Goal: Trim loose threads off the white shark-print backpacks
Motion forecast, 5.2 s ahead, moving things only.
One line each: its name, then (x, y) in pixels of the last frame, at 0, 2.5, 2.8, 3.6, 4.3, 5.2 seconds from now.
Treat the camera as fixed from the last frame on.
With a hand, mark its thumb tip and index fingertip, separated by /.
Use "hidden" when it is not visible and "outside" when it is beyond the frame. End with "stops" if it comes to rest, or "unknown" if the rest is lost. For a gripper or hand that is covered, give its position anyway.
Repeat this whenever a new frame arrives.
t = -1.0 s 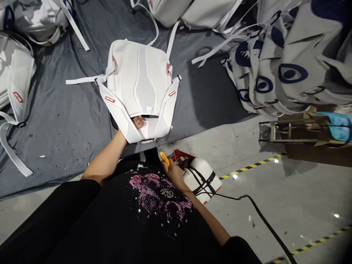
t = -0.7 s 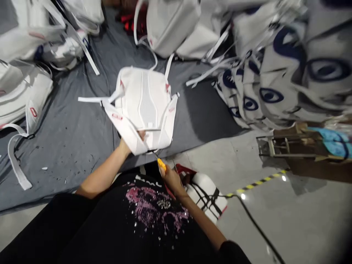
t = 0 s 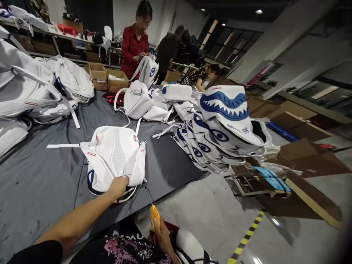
orange air blow gun: hidden (147, 205) (133, 186) (145, 177) (155, 170) (143, 154)
white shark-print backpack: (115, 158) (110, 160) (115, 158) (137, 146) (122, 150) (119, 154)
left hand: (126, 182)/(130, 179) (111, 149)/(109, 156) (119, 152)/(115, 158) (140, 172)/(133, 170) (118, 146)/(114, 150) (128, 193)/(128, 191)

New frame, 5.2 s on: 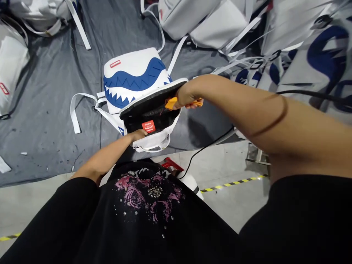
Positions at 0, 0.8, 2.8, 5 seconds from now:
orange air blow gun: (175, 103) (184, 112) (119, 106) (147, 126)
white shark-print backpack: (142, 99) (143, 100) (209, 94) (209, 94)
white shark-print backpack: (11, 67) (11, 67) outside (90, 129)
left hand: (148, 142)/(148, 140) (150, 144)/(149, 146) (83, 94)/(84, 95) (63, 130)/(45, 127)
right hand: (167, 87)/(181, 97) (179, 121)/(187, 117) (111, 107)/(119, 111) (146, 125)/(145, 127)

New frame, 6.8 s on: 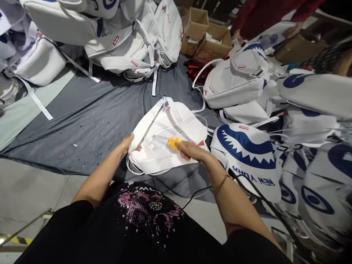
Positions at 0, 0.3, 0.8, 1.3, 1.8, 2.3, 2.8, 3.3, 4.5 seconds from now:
orange air blow gun: (174, 143) (183, 133) (215, 148) (220, 175) (196, 186) (158, 177) (169, 177) (172, 189) (149, 196)
white shark-print backpack: (167, 138) (165, 138) (165, 139) (168, 138) (170, 137) (176, 137) (177, 135) (176, 135) (175, 137)
left hand: (135, 133)/(141, 141) (140, 135)/(143, 140) (162, 169)/(168, 157) (159, 150)/(159, 150) (140, 135)/(139, 130) (144, 131)/(150, 140) (147, 133)/(153, 142) (147, 132)/(156, 140) (148, 138)/(150, 140)
right hand: (183, 132)/(183, 139) (180, 136)/(184, 143) (214, 148)/(218, 153) (222, 174)/(227, 184) (193, 190)/(193, 191) (154, 182)/(157, 183) (166, 179)/(168, 182) (168, 191)/(170, 193) (147, 200)/(148, 202)

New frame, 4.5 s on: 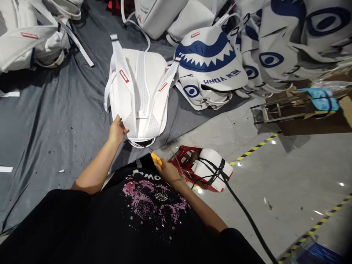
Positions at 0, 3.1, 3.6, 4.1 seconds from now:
orange air blow gun: (156, 159) (169, 148) (156, 125) (162, 129)
white shark-print backpack: (140, 95) (129, 107) (138, 100) (138, 101)
left hand: (118, 115)/(122, 115) (128, 82)/(125, 97) (145, 87)/(138, 98) (148, 87)/(141, 98)
right hand: (156, 163)/(159, 164) (168, 147)/(175, 151) (152, 129)/(154, 128) (160, 137)/(162, 135)

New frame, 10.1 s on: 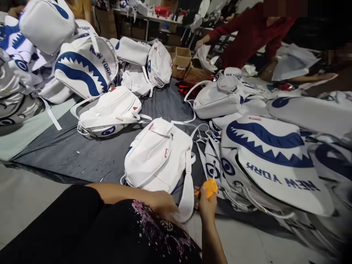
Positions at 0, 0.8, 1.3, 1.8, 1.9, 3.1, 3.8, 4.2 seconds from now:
orange air blow gun: (210, 188) (203, 171) (183, 159) (182, 154) (171, 161) hidden (185, 215) (157, 202)
white shark-print backpack: hidden (163, 154) (164, 155) (166, 155) (166, 156) (164, 156) (167, 155) (170, 155)
right hand: (200, 185)/(203, 184) (203, 172)/(199, 171) (179, 156)/(179, 161) (177, 155)/(181, 162) (176, 154)/(179, 160) unknown

